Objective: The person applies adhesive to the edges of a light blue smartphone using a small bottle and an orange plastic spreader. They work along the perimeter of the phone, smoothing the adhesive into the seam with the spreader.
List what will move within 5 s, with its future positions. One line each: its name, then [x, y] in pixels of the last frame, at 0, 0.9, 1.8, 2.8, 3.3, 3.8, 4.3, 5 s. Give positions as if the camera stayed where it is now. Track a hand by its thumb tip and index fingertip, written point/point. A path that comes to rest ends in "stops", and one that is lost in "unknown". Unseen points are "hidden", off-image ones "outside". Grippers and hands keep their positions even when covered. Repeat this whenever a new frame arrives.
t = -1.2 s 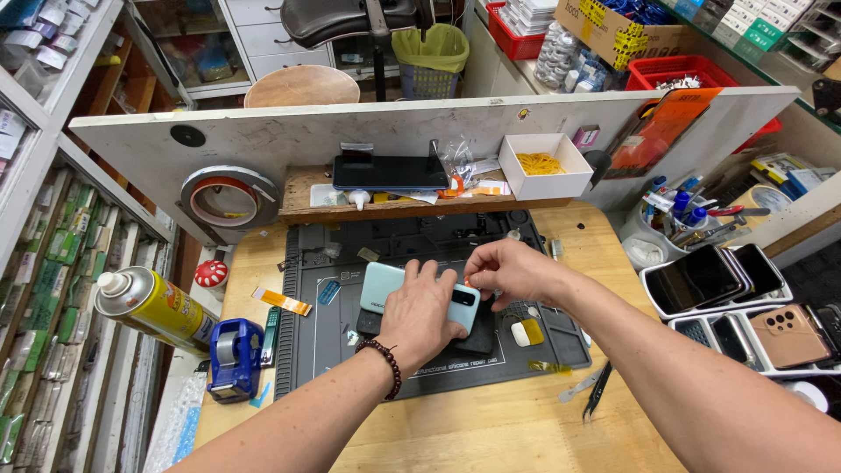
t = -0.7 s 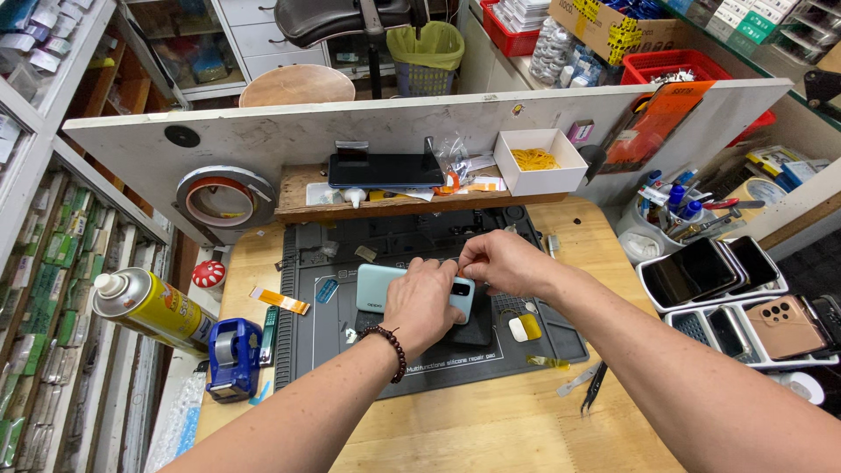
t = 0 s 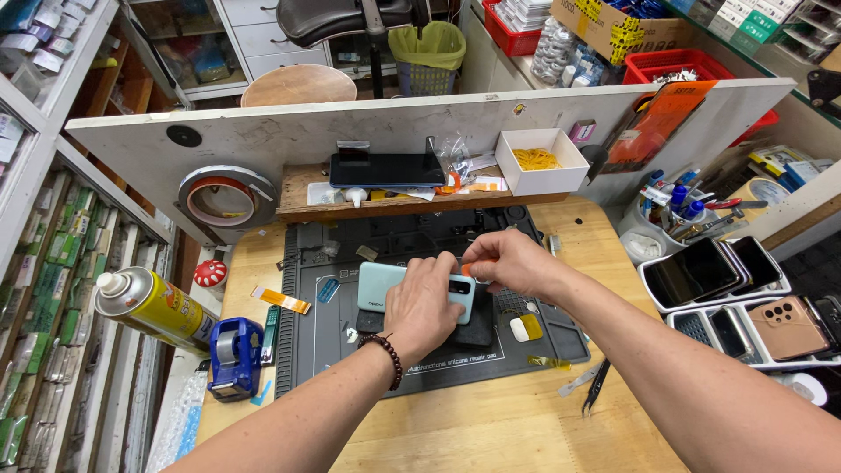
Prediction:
orange plastic spreader: [467, 271] [464, 271] [470, 272] [474, 279] [476, 284] stops
left hand: [461, 309]/[455, 274] [455, 305]/[452, 273] [474, 309]/[451, 273] [457, 334]/[466, 270] stops
right hand: [467, 270]/[464, 270] [466, 272]/[464, 273] [474, 272]/[472, 273] [475, 276]/[473, 275] [478, 284]/[477, 282] [475, 287]/[476, 288] stops

